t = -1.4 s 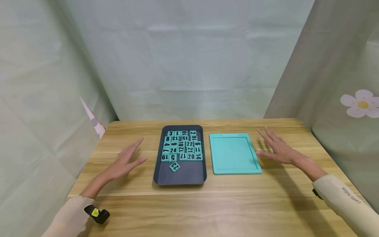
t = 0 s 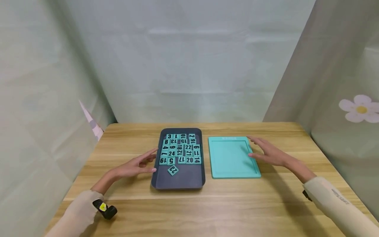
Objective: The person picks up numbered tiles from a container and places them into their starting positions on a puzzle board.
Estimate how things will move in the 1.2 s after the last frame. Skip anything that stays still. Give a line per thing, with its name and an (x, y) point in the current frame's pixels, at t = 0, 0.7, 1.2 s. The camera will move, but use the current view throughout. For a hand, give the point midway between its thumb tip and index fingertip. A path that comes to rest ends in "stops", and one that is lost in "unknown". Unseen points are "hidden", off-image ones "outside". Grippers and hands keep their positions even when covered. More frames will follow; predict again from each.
right hand: (242, 145) (215, 135) (187, 132)

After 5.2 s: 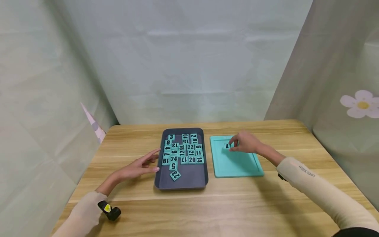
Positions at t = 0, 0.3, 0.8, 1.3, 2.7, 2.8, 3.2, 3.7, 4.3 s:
teal number 1 tile: (227, 146) (228, 153) (228, 153) (228, 153) (222, 146) (220, 145) (217, 143) stops
right hand: (223, 149) (225, 155) (224, 153) (224, 155) (218, 147) (217, 146) (214, 145) (215, 146) (213, 137)

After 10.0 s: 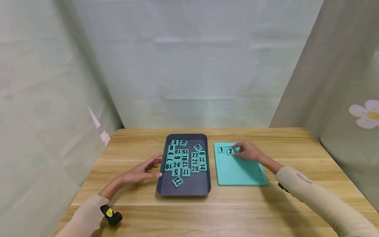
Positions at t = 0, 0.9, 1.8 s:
right hand: (226, 152) (225, 152) (212, 140)

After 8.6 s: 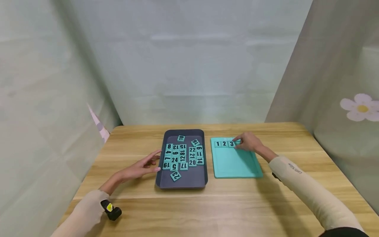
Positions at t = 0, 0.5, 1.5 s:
right hand: (228, 145) (228, 144) (211, 136)

